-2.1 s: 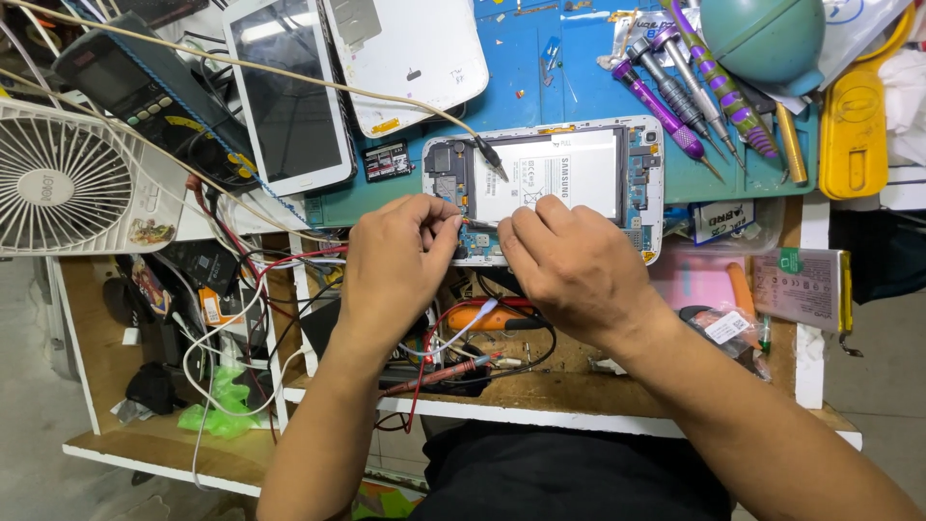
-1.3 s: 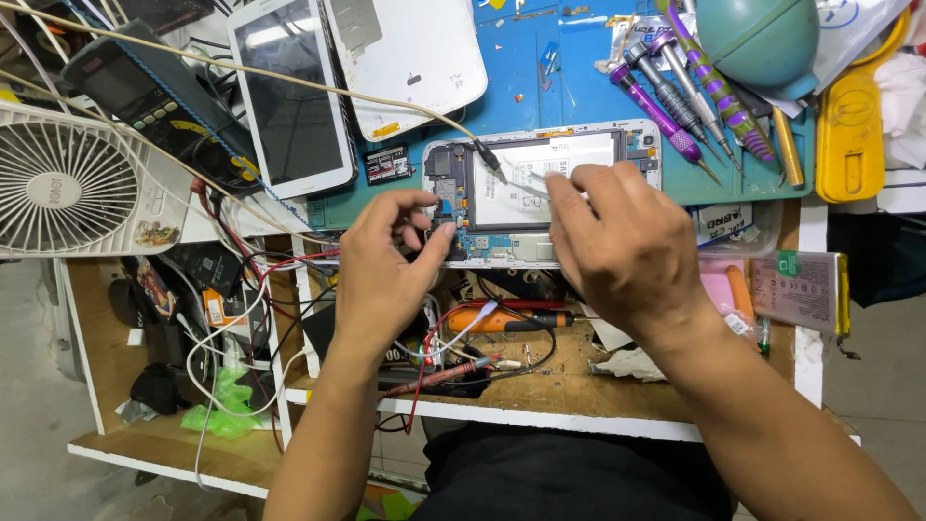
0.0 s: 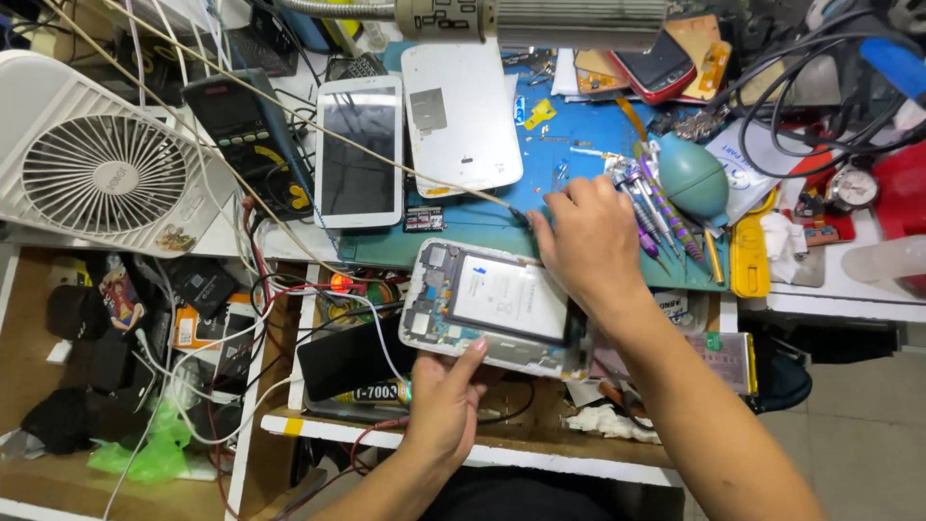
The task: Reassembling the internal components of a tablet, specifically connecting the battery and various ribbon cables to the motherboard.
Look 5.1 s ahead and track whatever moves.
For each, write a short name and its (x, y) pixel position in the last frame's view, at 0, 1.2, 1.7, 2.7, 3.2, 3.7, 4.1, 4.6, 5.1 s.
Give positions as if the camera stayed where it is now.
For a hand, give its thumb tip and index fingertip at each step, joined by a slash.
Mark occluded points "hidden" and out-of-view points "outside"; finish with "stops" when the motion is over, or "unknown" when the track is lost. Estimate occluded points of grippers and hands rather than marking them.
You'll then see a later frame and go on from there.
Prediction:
opened white tablet with exposed Samsung battery: (495, 307) (533, 272) (560, 264) (571, 310) (573, 312) (568, 314) (568, 321) (559, 313) (559, 311)
left hand: (483, 343)/(468, 316) (483, 256)/(492, 234) (539, 223)/(516, 157) (559, 253)/(573, 228) (556, 253)/(569, 226) (555, 251)/(527, 191) (556, 256)/(555, 228) (553, 254)/(552, 234) (552, 256)/(551, 235)
right hand: (532, 216)/(552, 208) (627, 192)/(624, 160) (614, 235)/(643, 176) (589, 245)/(590, 233) (587, 244)/(589, 234) (580, 249)/(604, 226) (572, 256)/(609, 220) (571, 256)/(570, 254) (570, 254)/(566, 256)

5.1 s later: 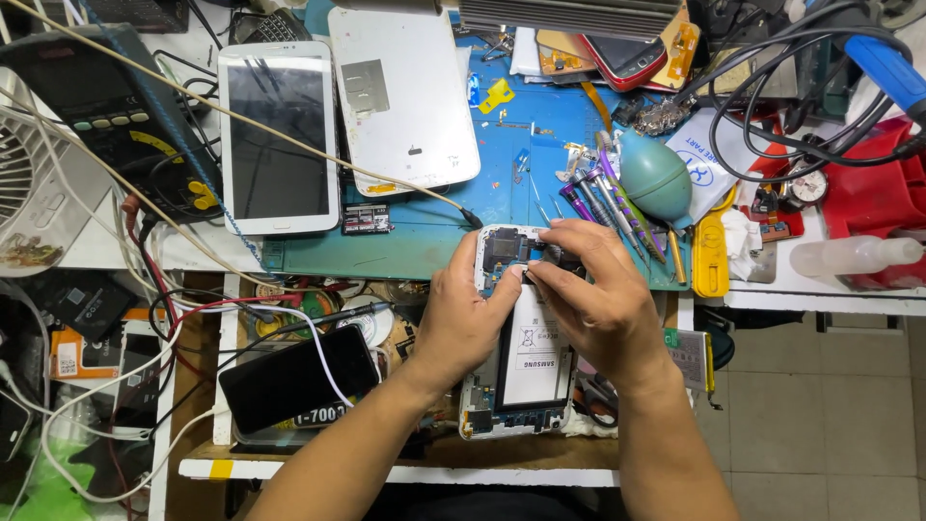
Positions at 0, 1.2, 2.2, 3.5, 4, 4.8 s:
opened white tablet with exposed Samsung battery: (522, 331) (522, 330) (531, 327) (500, 273) (490, 271) (501, 274)
metal tweezers: hidden hidden hidden (624, 219) (598, 233) (515, 275)
left hand: (514, 269)/(511, 242) (512, 269)/(510, 242) (511, 259)/(508, 238) (448, 233)/(413, 181) (447, 229)/(452, 204) (461, 236)/(469, 220)
right hand: (534, 268)/(530, 271) (531, 264)/(526, 270) (541, 263)/(535, 262) (636, 226)/(634, 213) (599, 246)/(598, 218) (513, 287)/(513, 276)

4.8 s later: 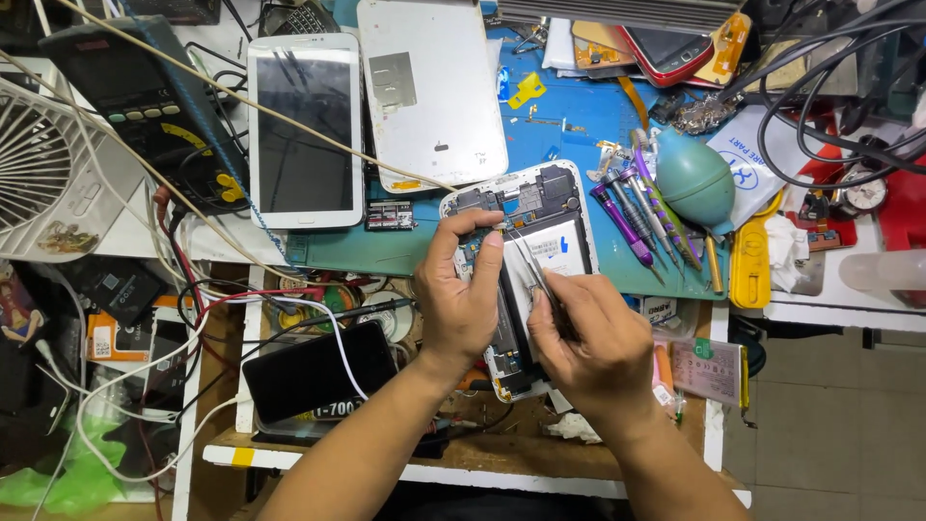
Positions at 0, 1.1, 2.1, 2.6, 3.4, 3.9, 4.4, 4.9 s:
opened white tablet with exposed Samsung battery: (527, 278) (526, 282) (521, 277) (531, 304) (529, 280) stops
metal tweezers: (541, 279) (537, 280) (533, 278) (722, 303) (608, 282) (562, 275) stops
left hand: (487, 237)/(496, 221) (488, 238)/(502, 233) (484, 234)/(495, 228) (485, 233)/(490, 220) (485, 235)/(493, 222) (498, 240)/(510, 232) stops
right hand: (539, 292)/(539, 280) (537, 292)/(532, 281) (536, 290)/(533, 279) (745, 299)/(764, 254) (605, 292)/(619, 266) (561, 274)/(557, 266) stops

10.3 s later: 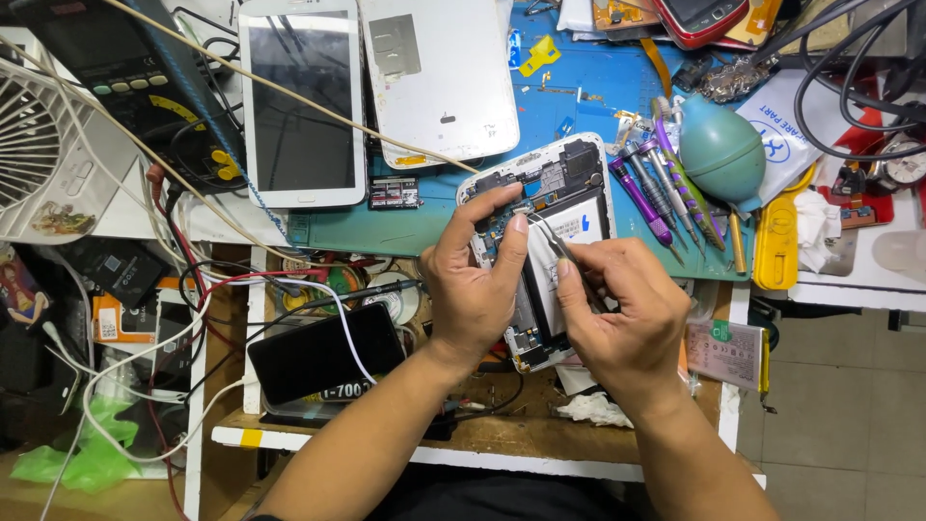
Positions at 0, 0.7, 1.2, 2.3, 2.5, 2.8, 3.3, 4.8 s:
opened white tablet with exposed Samsung battery: (547, 252) (547, 254) (544, 240) (554, 243) (555, 243) (557, 245) (559, 246) (565, 267)
metal tweezers: (567, 259) (564, 253) (560, 251) (552, 260) (554, 260) (551, 259) (551, 259) (855, 305)
left hand: (515, 220)/(513, 190) (517, 222)/(513, 190) (520, 222)/(491, 173) (533, 231)/(482, 175) (534, 233)/(483, 176) (538, 237)/(488, 180) (538, 239)/(490, 182) (528, 224)/(505, 178)
right hand: (567, 255)/(562, 247) (573, 254)/(564, 253) (563, 262)/(564, 254) (554, 273)/(555, 266) (552, 273)/(553, 268) (556, 274)/(555, 268) (557, 272)/(552, 269) (797, 277)/(838, 222)

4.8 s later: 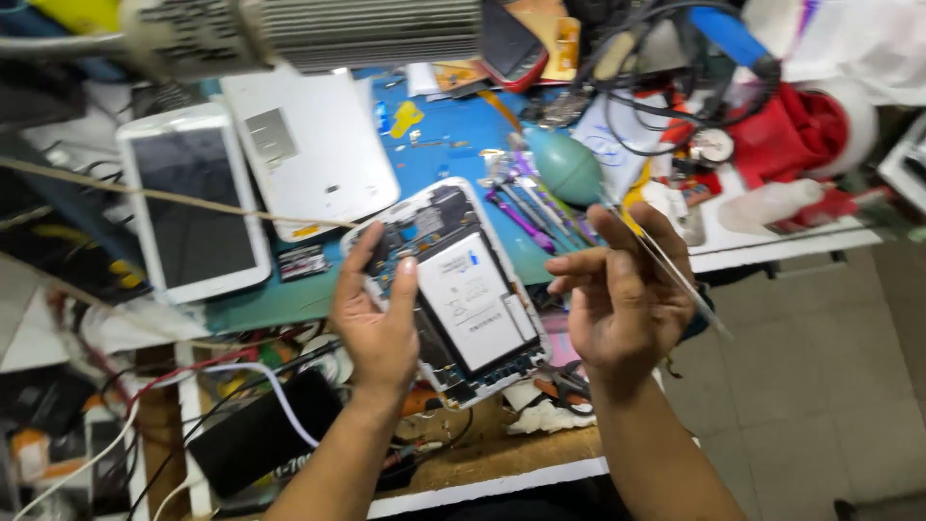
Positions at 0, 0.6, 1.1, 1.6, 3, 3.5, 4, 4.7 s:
metal tweezers: (668, 269) (565, 323) (575, 331) hidden outside hidden hidden (590, 231)
right hand: (624, 257)/(637, 207) (531, 278)/(519, 263) (558, 309)/(549, 263) unknown

